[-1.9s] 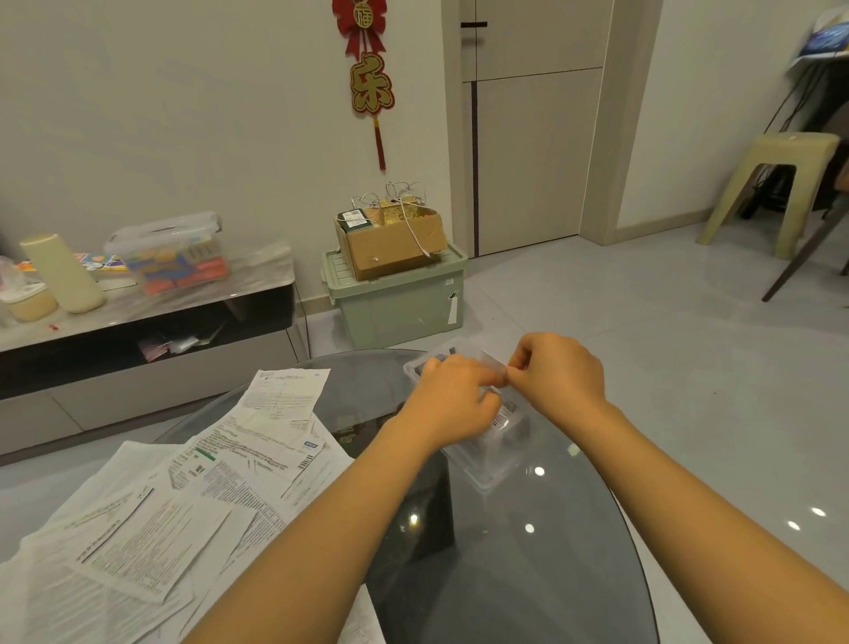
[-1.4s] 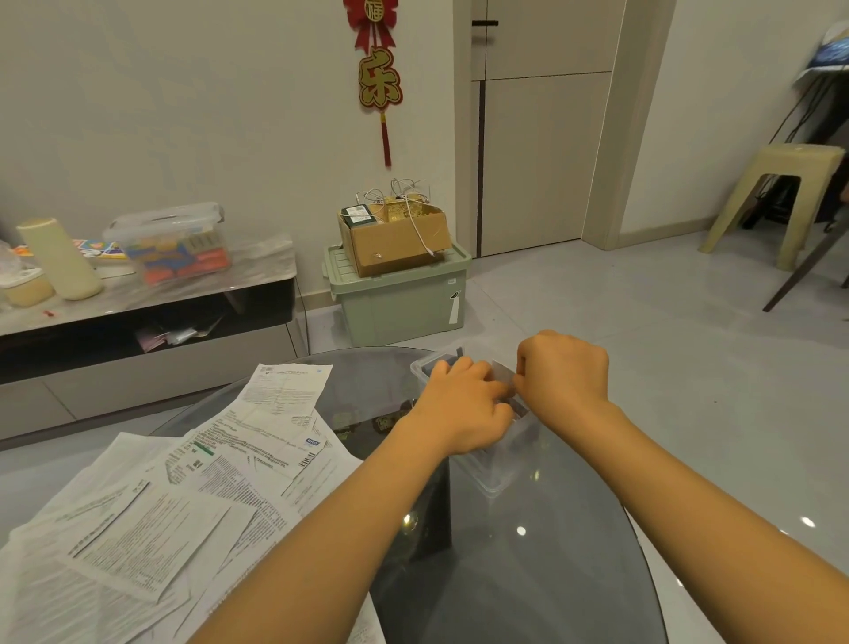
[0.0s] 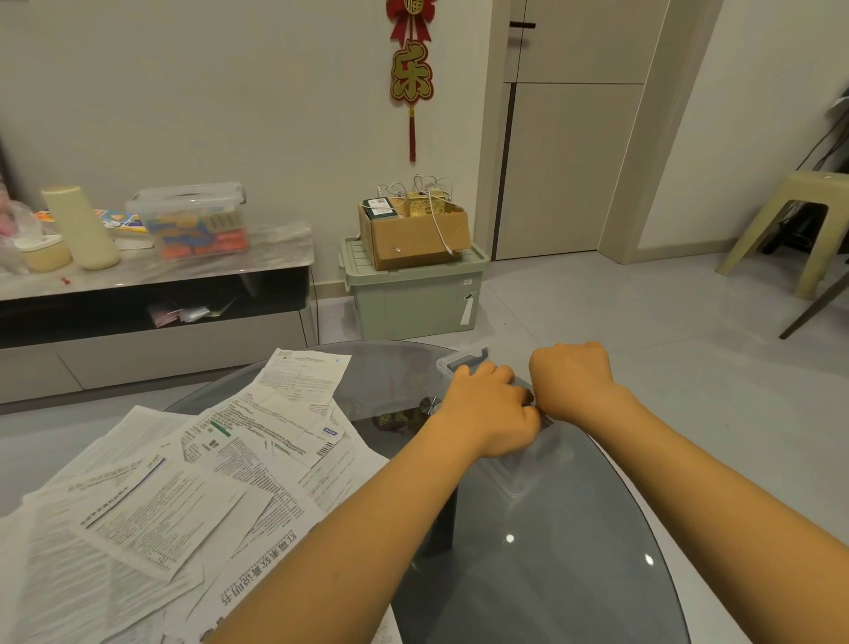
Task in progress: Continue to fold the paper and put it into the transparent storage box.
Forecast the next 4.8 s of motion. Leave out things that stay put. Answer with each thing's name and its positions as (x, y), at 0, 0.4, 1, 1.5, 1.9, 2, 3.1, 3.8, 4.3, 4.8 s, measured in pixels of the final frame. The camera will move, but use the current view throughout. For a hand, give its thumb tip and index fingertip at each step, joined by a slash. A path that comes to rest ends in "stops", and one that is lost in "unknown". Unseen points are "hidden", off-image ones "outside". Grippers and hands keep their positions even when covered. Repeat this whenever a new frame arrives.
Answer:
small white printed leaflet: (386, 629) (386, 629) (386, 629) outside (371, 643) (372, 636) (372, 608) (371, 601) (381, 619) (363, 606)
left hand: (533, 401)/(524, 398) (499, 378)/(505, 362) outside/(361, 637) outside outside outside outside outside outside outside/(351, 629)
right hand: (549, 375)/(551, 384) (522, 373)/(506, 357) outside/(343, 636) outside outside outside outside outside outside outside/(338, 619)

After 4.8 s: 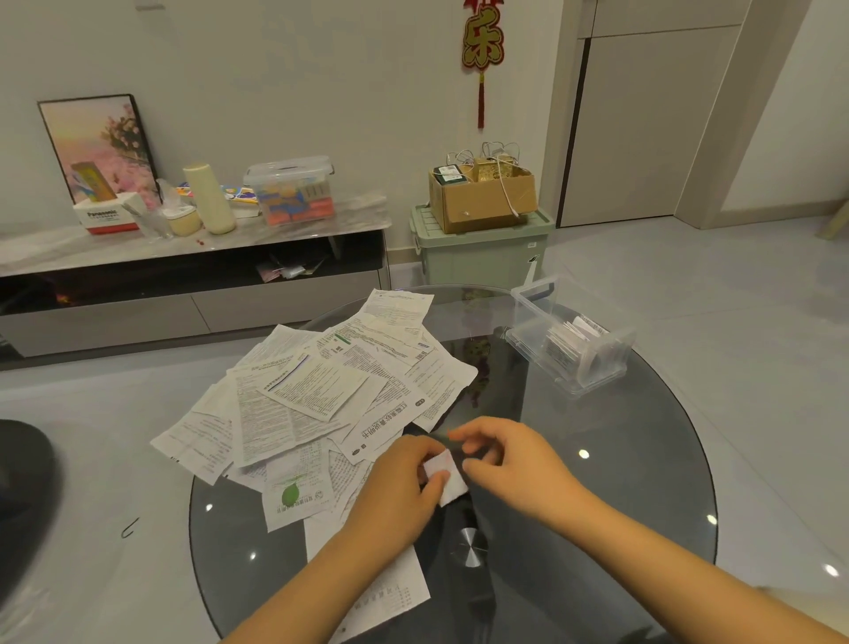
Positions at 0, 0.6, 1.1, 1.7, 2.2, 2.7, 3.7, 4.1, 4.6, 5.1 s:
small white printed leaflet: (446, 478) (448, 472) (510, 375) (600, 301) (609, 300) (603, 311) hidden hidden hidden hidden
small white leaflet with blank back: (390, 584) (390, 584) (390, 584) (390, 584) (390, 584) (390, 584) (390, 584) (390, 584) (451, 533) (440, 534)
left hand: (449, 465)/(452, 451) (448, 467)/(440, 446) (498, 366)/(502, 369) (585, 298)/(589, 295) (598, 320)/(606, 315) (600, 316)/(591, 329) (542, 333)/(554, 319) (404, 472)/(412, 462) (431, 513)/(458, 463) (455, 583)/(455, 504)
right hand: (467, 460)/(445, 438) (450, 474)/(456, 460) (513, 373)/(506, 373) (606, 300)/(602, 306) (620, 298)/(622, 298) (615, 305)/(617, 308) (562, 317)/(549, 324) (462, 451)/(448, 451) (457, 534)/(436, 492) (448, 535)/(444, 507)

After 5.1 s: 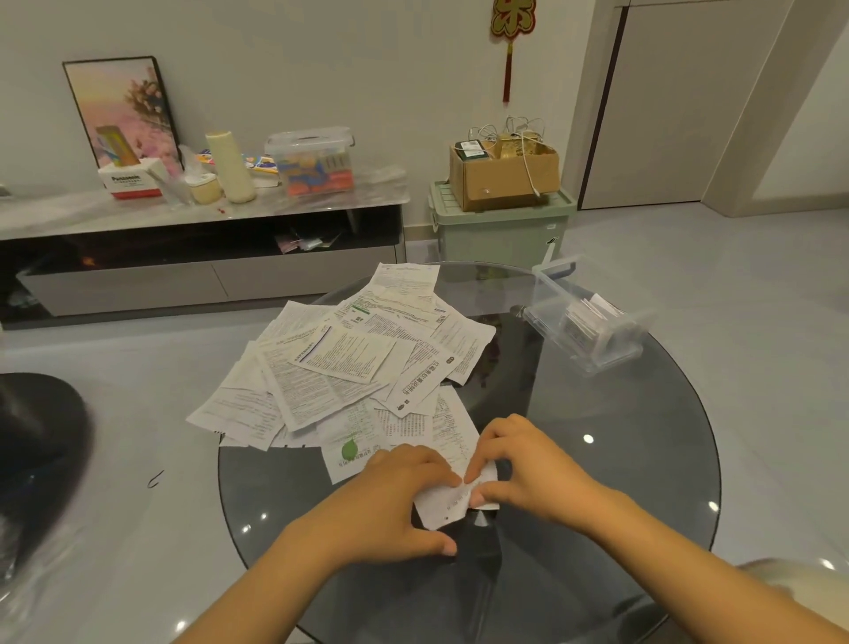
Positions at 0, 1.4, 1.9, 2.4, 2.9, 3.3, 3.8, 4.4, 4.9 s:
small white leaflet with blank back: (451, 498) (487, 457) (481, 459) (490, 466) (482, 456) (476, 456) (483, 451) (487, 451) (489, 435)
left hand: (465, 541)/(467, 471) (484, 477)/(488, 469) (466, 451)/(476, 425) (492, 489)/(496, 462) (507, 478)/(483, 485) (481, 462)/(485, 428) (469, 464)/(480, 450) (482, 450)/(479, 460) (500, 431)/(507, 432)
right hand: (460, 498)/(456, 473) (508, 448)/(506, 405) (510, 451)/(504, 429) (520, 473)/(502, 478) (516, 455)/(488, 442) (490, 459)/(478, 416) (507, 444)/(486, 412) (482, 458)/(488, 433) (512, 427)/(499, 431)

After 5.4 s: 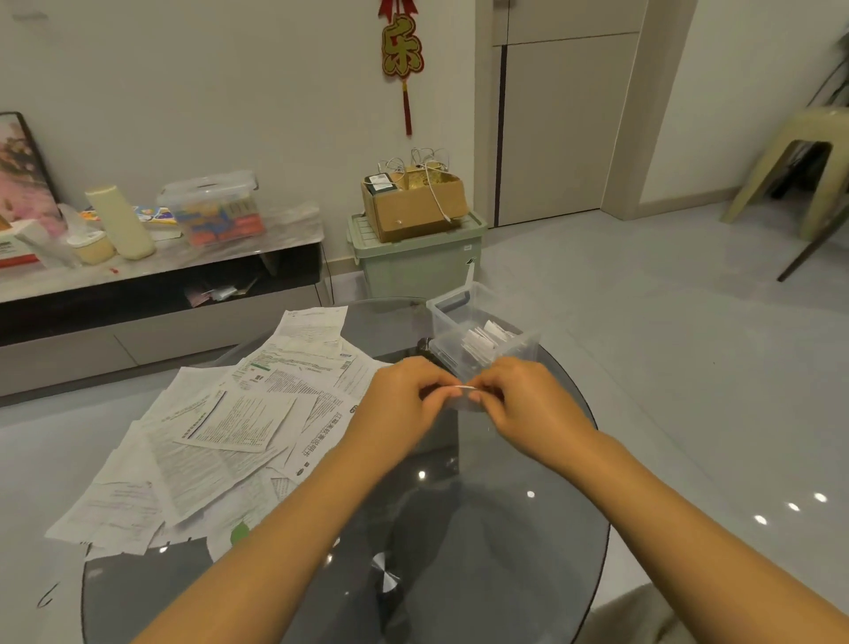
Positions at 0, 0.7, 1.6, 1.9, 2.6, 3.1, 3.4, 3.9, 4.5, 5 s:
small white leaflet with blank back: (466, 390) (511, 301) (508, 334) hidden hidden hidden hidden hidden hidden hidden
cream leaflet with dark blue stripe: (239, 420) (239, 420) (239, 420) (239, 420) (239, 420) (276, 414) (335, 423) (368, 439) (370, 459) (374, 472)
large leaflet with blue round logo: (186, 471) (186, 471) (186, 471) (186, 471) (186, 471) (186, 471) (277, 450) (312, 418) stops
white leaflet with bold black title: (316, 428) (316, 428) (316, 428) (316, 428) (316, 428) (358, 427) (405, 485) (426, 500) stops
left hand: (457, 386)/(460, 383) (507, 324)/(515, 318) (493, 324)/(502, 330) (486, 321)/(498, 315) (342, 421)/(355, 393) (342, 471)/(308, 430) (364, 478)/(353, 430) (344, 454)/(347, 469) (358, 474)/(336, 417) (378, 478)/(377, 446)
right hand: (469, 388)/(460, 393) (527, 290)/(521, 293) (526, 314)/(520, 313) (516, 316)/(513, 313) (387, 414)/(375, 403) (367, 446)/(359, 414) (378, 468)/(363, 424) (375, 460)/(376, 459) (384, 466)/(382, 411) (373, 482)/(367, 453)

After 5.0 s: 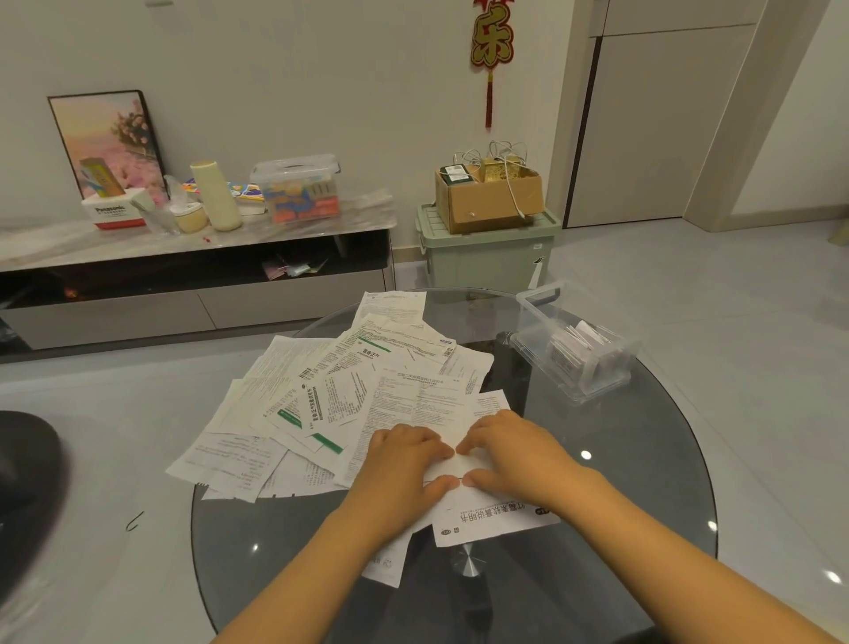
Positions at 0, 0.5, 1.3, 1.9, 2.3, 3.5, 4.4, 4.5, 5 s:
cream leaflet with dark blue stripe: (454, 459) (459, 424) (452, 409) (452, 431) (473, 407) (614, 303) hidden hidden hidden
left hand: (462, 466)/(459, 433) (432, 419)/(443, 425) (422, 421)/(440, 407) (441, 430)/(436, 405) (475, 413)/(480, 394) (615, 326)/(615, 331) (593, 327)/(601, 330) (590, 322)/(598, 324) (482, 416)/(495, 396)
right hand: (456, 469)/(448, 439) (472, 420)/(471, 413) (472, 404)/(460, 398) (469, 423)/(462, 414) (482, 381)/(472, 399) (635, 288)/(630, 299) (610, 307)/(601, 303) (603, 305)/(598, 300) (511, 401)/(498, 378)

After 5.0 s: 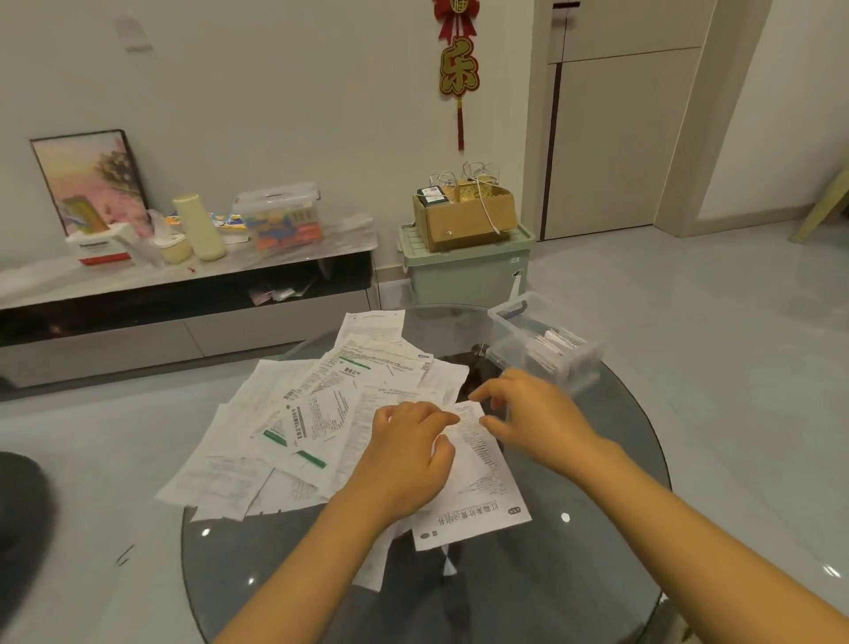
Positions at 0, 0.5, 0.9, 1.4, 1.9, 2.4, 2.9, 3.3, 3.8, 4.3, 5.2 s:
large leaflet with blue round logo: (375, 412) (402, 440) (419, 446) (429, 470) (432, 462) (445, 485) (444, 460) (425, 469) (433, 473) stops
left hand: (447, 427)/(461, 407) (419, 529)/(424, 464) (424, 506)/(416, 445) (413, 489)/(405, 473) (412, 473)/(384, 411) (463, 540)/(447, 473) (426, 467)/(425, 481) (408, 479)/(404, 435) (424, 506)/(424, 476) (424, 476)/(429, 478) (441, 484)/(439, 453)
right hand: (475, 411)/(462, 391) (443, 507)/(430, 477) (443, 495)/(432, 459) (450, 448)/(454, 459) (455, 443)/(453, 415) (466, 486)/(465, 490) (451, 427)/(442, 427) (438, 465)/(428, 440) (454, 451)/(434, 444) (436, 491)/(427, 466) (433, 474)/(433, 449)

